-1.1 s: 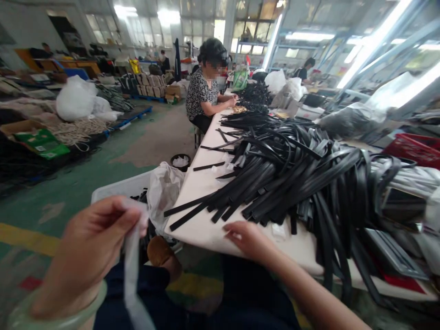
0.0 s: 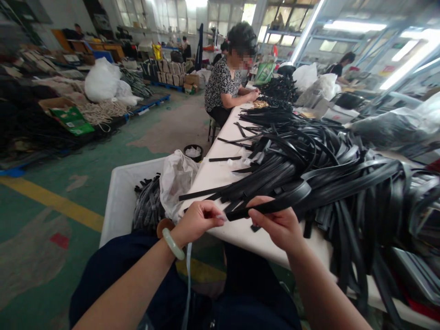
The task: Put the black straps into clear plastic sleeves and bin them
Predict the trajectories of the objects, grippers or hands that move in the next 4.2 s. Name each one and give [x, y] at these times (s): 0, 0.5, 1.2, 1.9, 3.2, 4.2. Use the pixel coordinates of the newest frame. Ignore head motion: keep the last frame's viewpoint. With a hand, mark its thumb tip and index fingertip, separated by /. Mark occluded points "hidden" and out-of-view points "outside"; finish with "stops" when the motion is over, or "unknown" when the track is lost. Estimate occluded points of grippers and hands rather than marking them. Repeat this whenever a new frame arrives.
clear plastic sleeve: [188, 273] [190, 270] [190, 266] [173, 284] [253, 232] [267, 232]
black strap: [292, 197] [286, 197] [265, 189] [256, 200] [306, 197] [301, 201]
left hand: [227, 224]/[223, 222] [226, 229]/[213, 226] [222, 216]/[222, 221] [221, 215]/[220, 221] [292, 208]/[283, 217] [281, 208]/[273, 211]
right hand: [252, 212]/[250, 215] [242, 212]/[241, 217] [242, 196]/[227, 196] [227, 208]/[215, 201] [286, 192]/[266, 186] [285, 192]/[263, 193]

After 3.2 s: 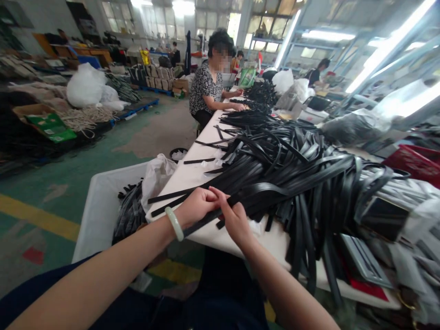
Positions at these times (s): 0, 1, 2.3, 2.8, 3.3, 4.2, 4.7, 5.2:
clear plastic sleeve: [195, 228] [214, 228] [210, 237] [194, 298] [178, 296] [84, 230] outside [93, 213]
black strap: [244, 193] [247, 198] [229, 213] [199, 305] [187, 301] [95, 229] outside [94, 207]
left hand: [230, 204]/[226, 213] [228, 205]/[223, 209] [208, 264]/[205, 265] [175, 228]/[175, 230] [173, 231]/[173, 234] [103, 234]/[102, 218] outside [79, 226]/[82, 227]
right hand: [226, 190]/[215, 186] [231, 191]/[216, 192] [261, 184]/[244, 191] [183, 231]/[186, 238] [176, 233]/[186, 238] [78, 246]/[97, 242] unknown

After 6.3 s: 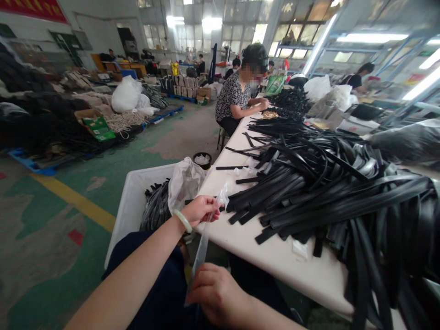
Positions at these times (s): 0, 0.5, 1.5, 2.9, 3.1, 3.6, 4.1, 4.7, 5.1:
clear plastic sleeve: [202, 247] [207, 249] [174, 229] [196, 227] [201, 233] [206, 240] [197, 227] [194, 224] [199, 229]
black strap: hidden hidden [271, 182] [216, 225] [215, 232] [224, 235] [218, 222] [217, 221] [219, 225]
left hand: [224, 206]/[222, 209] [209, 188]/[209, 191] [188, 204]/[190, 208] [201, 223]/[204, 232] [203, 229]/[208, 238] [206, 237]/[211, 244] [201, 228]/[206, 233] [199, 222]/[203, 227] [204, 226]/[205, 237]
right hand: [199, 298]/[185, 304] [207, 320]/outside [251, 177]/[251, 178] [217, 225]/[226, 228] [214, 236]/[224, 237] [227, 237]/[234, 236] [223, 227]/[228, 229] [220, 223]/[227, 226] [226, 225]/[231, 230]

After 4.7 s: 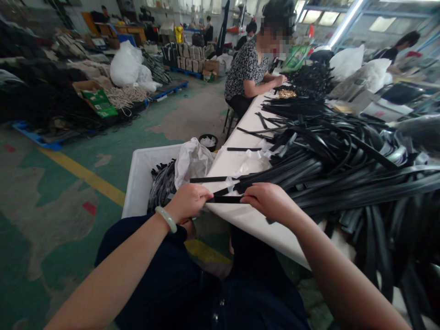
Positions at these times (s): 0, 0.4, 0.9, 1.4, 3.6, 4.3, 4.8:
clear plastic sleeve: [208, 200] [214, 205] [223, 202] [264, 202] [163, 168] hidden hidden
black strap: [230, 199] [233, 203] [246, 195] [281, 203] [166, 163] hidden hidden
clear plastic sleeve: hidden hidden hidden hidden hidden [241, 292] [250, 226]
left hand: [212, 199]/[215, 204] [218, 203]/[218, 213] [229, 196]/[225, 209] [206, 204]/[204, 209] unknown
right hand: [234, 201]/[240, 204] [240, 203]/[244, 208] [243, 197]/[236, 187] [356, 177]/[323, 192] [208, 145]/[211, 146] [274, 302]/[278, 299] [264, 229]/[262, 232]

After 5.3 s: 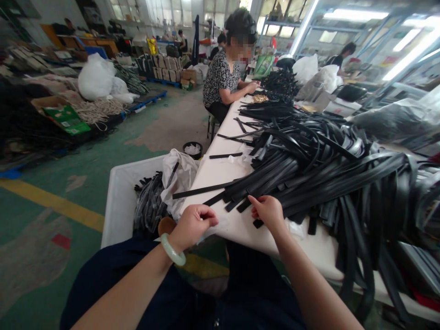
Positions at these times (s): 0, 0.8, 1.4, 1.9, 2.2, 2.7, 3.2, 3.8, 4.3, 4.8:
clear plastic sleeve: [206, 233] [213, 237] [211, 246] [215, 254] [211, 256] [207, 260] [214, 249] [223, 260] [250, 254] [277, 318]
black strap: [289, 198] [293, 194] [277, 191] [264, 201] [261, 208] [264, 212] [259, 227] [260, 235] [266, 239] [272, 309]
left hand: [218, 220]/[217, 223] [225, 229]/[219, 233] [230, 234]/[226, 236] [231, 237]/[226, 239] [231, 240]/[225, 241] [231, 241]/[228, 241] [231, 243]/[228, 243] [243, 250]/[238, 249] [231, 297]/[240, 283] [228, 261]/[227, 266]
right hand: [248, 195]/[254, 202] [263, 213]/[268, 218] [244, 214]/[248, 218] [237, 216]/[227, 217] [253, 207]/[239, 207] [236, 227]/[228, 223] [261, 212]/[247, 206] [264, 217]/[239, 215] [321, 194]/[303, 227] [227, 262]/[229, 263]

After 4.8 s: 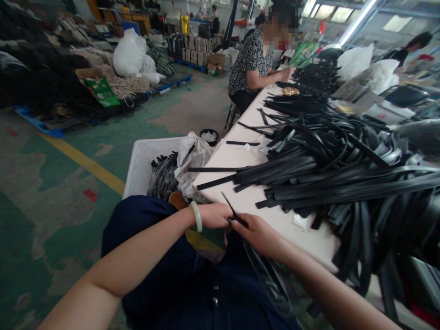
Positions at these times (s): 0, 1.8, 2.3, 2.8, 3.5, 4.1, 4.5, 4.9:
clear plastic sleeve: [265, 272] [155, 165] [144, 171] hidden hidden hidden hidden hidden
black strap: [261, 266] [188, 151] [148, 165] hidden hidden hidden hidden hidden
clear plastic sleeve: hidden hidden hidden [251, 144] [260, 143] [198, 183] [205, 239] [221, 202]
black strap: hidden [179, 175] [179, 175] [211, 174] [242, 177] [229, 187] [236, 181] [236, 181]
left hand: [229, 227]/[228, 230] [59, 213]/[71, 217] [129, 243]/[134, 239] [164, 177]/[163, 184] [249, 140]/[248, 143] [180, 199]/[169, 209] [200, 223]/[193, 222] [229, 173]/[225, 177]
right hand: [230, 222]/[231, 225] [213, 134]/[206, 141] [153, 152]/[156, 153] [229, 177]/[226, 165] [224, 192]/[216, 184] [228, 195]/[221, 184] [193, 226]/[196, 227] [231, 199]/[223, 211]

